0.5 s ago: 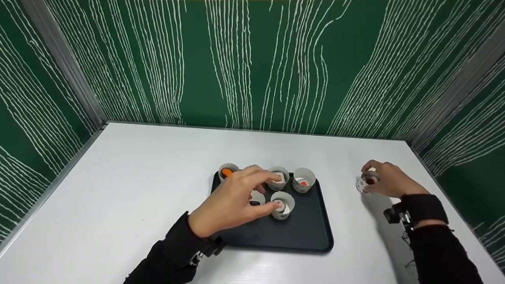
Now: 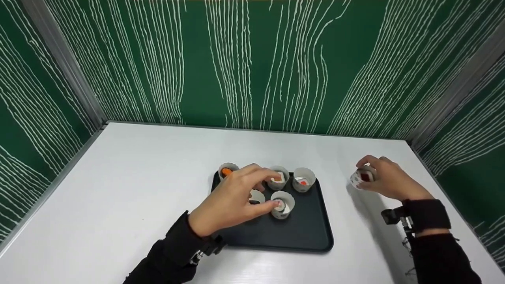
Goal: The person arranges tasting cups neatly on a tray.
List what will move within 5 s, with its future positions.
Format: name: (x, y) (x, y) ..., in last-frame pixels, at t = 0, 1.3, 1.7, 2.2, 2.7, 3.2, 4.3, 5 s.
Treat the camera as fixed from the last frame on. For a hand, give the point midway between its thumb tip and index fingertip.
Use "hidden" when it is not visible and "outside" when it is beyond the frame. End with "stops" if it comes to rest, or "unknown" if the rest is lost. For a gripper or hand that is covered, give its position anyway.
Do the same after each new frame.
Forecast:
patterned paper cup with red-centered sushi piece: (363, 177) (319, 185) (310, 194) (302, 201) (296, 197) (285, 194) (279, 195) (279, 197)
left hand: (290, 190) (290, 185) (291, 190) (295, 199) (297, 198) (295, 194) (298, 192) (299, 192)
right hand: (366, 176) (325, 185) (316, 194) (309, 200) (301, 198) (304, 191) (302, 198) (301, 202)

